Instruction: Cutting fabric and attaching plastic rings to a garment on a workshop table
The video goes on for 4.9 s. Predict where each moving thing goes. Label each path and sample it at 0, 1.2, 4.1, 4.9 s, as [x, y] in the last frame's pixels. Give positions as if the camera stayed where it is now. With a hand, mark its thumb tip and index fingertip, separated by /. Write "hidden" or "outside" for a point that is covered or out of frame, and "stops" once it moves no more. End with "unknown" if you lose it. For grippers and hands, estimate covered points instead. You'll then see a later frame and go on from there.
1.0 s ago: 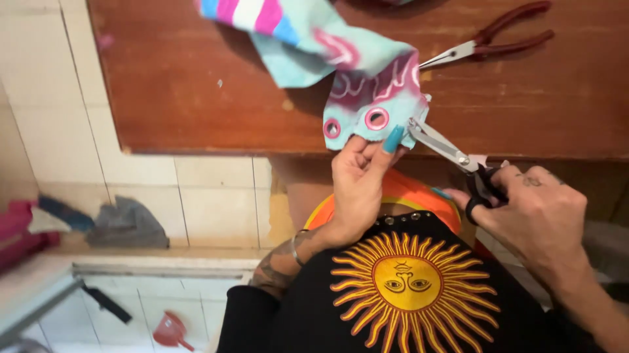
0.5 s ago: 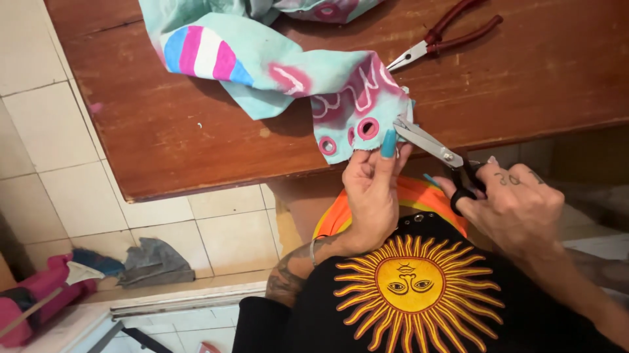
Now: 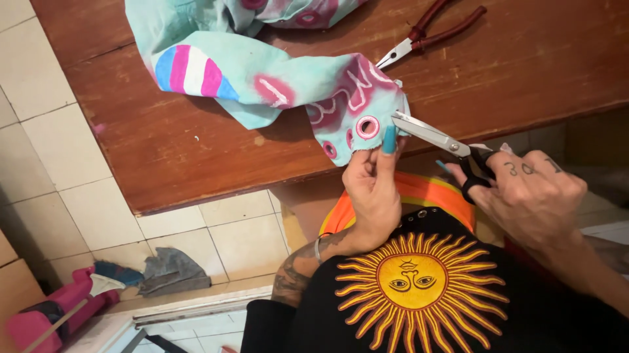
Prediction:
mint painted garment with pink eyelets: [254, 75] [260, 72] [232, 107] [213, 123]
black-handled scissors: [456, 150] [470, 148] [544, 32] [544, 32]
left hand: [388, 146]/[397, 140] [395, 144]/[394, 140] [309, 154]/[318, 135] [324, 186]/[262, 156]
right hand: [452, 164]/[506, 183] [451, 169]/[506, 177] [329, 143]/[323, 140] [341, 136]/[335, 126]

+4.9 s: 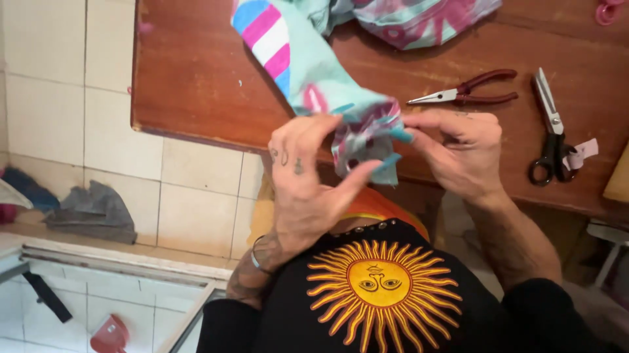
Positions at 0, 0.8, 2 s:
mint painted garment with pink eyelets: [307, 71] [306, 87] [316, 85]
left hand: [377, 164]/[343, 115] [368, 145]/[366, 148] [377, 152]/[372, 160]
right hand: [398, 133]/[397, 123] [393, 141]/[392, 125] [378, 165]/[390, 145]

